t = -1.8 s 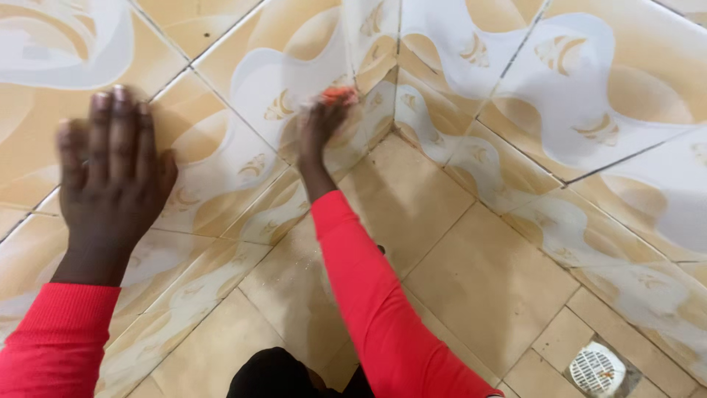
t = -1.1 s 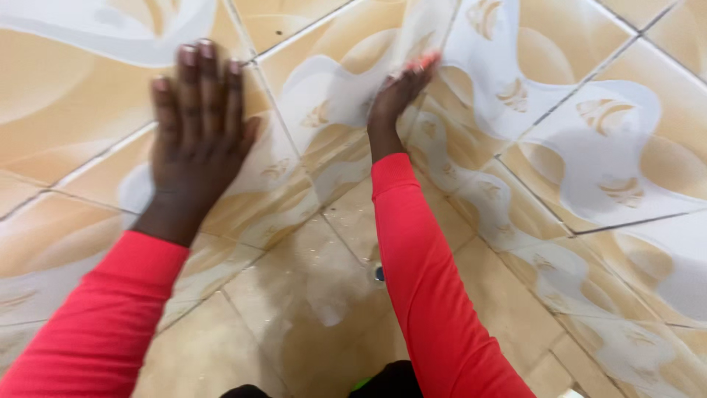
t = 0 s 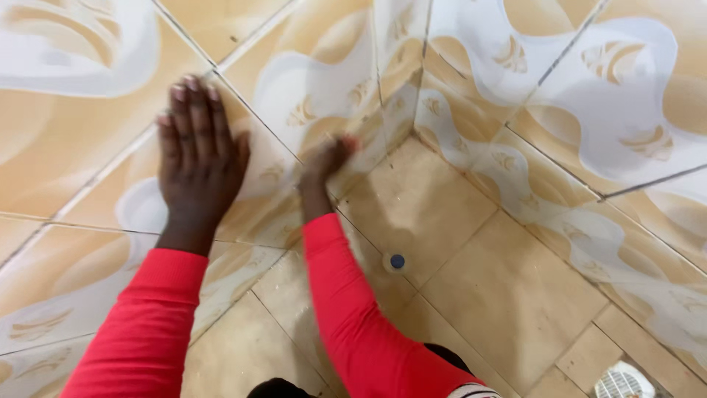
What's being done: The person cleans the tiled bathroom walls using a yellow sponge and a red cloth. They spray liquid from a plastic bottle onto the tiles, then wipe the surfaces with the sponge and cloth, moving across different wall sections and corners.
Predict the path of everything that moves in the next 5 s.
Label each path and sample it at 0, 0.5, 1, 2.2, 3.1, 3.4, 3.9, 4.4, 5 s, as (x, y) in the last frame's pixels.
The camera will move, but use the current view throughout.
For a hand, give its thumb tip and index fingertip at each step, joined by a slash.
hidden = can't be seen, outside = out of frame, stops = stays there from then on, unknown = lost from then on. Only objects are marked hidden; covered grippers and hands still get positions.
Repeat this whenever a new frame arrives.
red and pink cloth: (342, 147) (336, 56) (340, 171) (318, 142) (291, 230) (328, 145) (239, 297) (263, 182) (189, 344)
left hand: (245, 136)/(209, 96) (273, 206)/(275, 172) (296, 239)/(257, 224) (223, 293)/(251, 280) (234, 319)/(244, 300) (239, 329)/(254, 302) (213, 369)/(223, 335) (203, 365)/(209, 336) outside
right hand: (326, 118)/(337, 114) (330, 69)/(361, 41) (356, 125)/(368, 129) (335, 115)/(334, 112) (292, 208)/(279, 231) (334, 142)/(332, 126) (254, 266)/(227, 297) (253, 198)/(268, 175) (181, 324)/(166, 360)

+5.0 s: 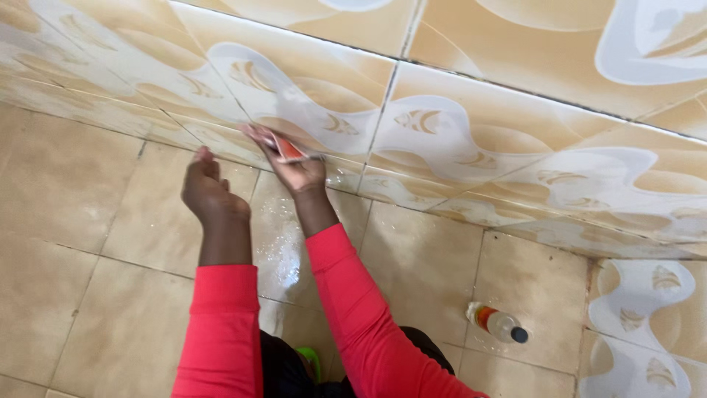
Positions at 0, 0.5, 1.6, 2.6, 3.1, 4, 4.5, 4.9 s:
red and pink cloth: (287, 147) (285, 129) (506, 118) outside (383, 153) (385, 162) outside (427, 182)
left hand: (207, 154)/(210, 146) (195, 107)/(250, 79) (410, 132)/(401, 128) (305, 153)/(313, 159) (292, 155)/(309, 161) (282, 154)/(290, 151) (318, 176)/(339, 180) (320, 170)/(340, 174)
right hand: (307, 131)/(264, 129) (335, 117)/(303, 97) (541, 122)/(568, 122) outside (358, 171)/(342, 163) (374, 174)/(363, 167) outside (408, 188)/(402, 172)

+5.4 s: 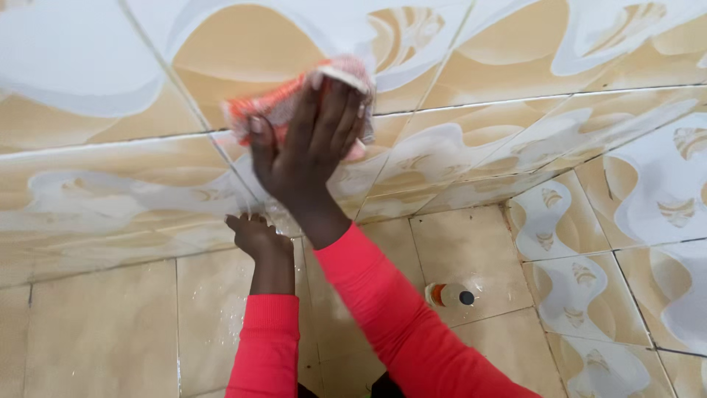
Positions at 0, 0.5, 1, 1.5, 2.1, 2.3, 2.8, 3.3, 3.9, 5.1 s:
red and pink cloth: (300, 107) (374, 180) (408, 119) (480, 153) (297, 89) (439, 101) (475, 123) (528, 149) (387, 189) (440, 307)
left hand: (226, 218)/(246, 209) (349, 178)/(313, 145) (373, 199)/(330, 136) (385, 185)/(362, 142) (382, 179)/(335, 141) (384, 182)/(338, 140) (369, 194)/(348, 142) (349, 196)/(351, 153) (378, 209)/(379, 198) (450, 296)/(449, 293)
right hand: (264, 138)/(311, 104) (399, 185)/(424, 184) (401, 133)/(453, 124) (481, 155)/(511, 147) (320, 131)/(345, 84) (456, 123)/(488, 103) (479, 147)/(531, 148) (529, 153)/(559, 159) (411, 186)/(398, 185) (486, 316)/(479, 302)

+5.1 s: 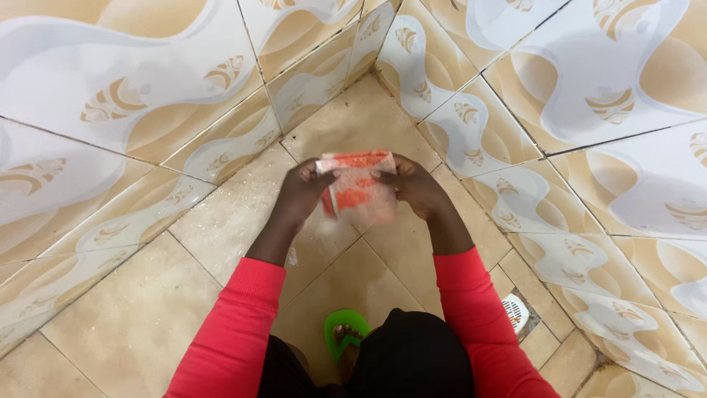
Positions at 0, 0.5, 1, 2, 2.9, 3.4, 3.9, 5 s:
red and pink cloth: (357, 186) (356, 205) (355, 221) stops
left hand: (335, 176)/(336, 174) (336, 196)/(327, 192) (215, 182)/(265, 163) unknown
right hand: (376, 175)/(370, 164) (379, 193)/(383, 188) (408, 173)/(378, 171) unknown

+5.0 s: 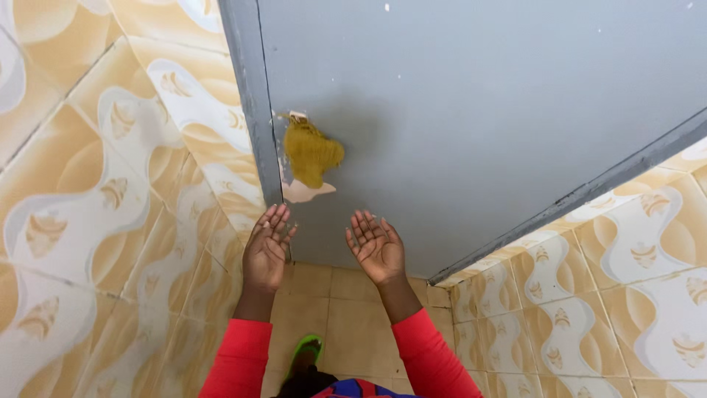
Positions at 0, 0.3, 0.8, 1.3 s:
yellow sponge cloth: (310, 153) (324, 163) (362, 136) (431, 162)
left hand: (265, 226)/(271, 210) (309, 181)/(298, 173) (364, 154)/(356, 152) (414, 183)/(429, 173)
right hand: (381, 222)/(367, 216) (354, 169)/(350, 171) (385, 146)/(382, 151) (462, 212)/(454, 205)

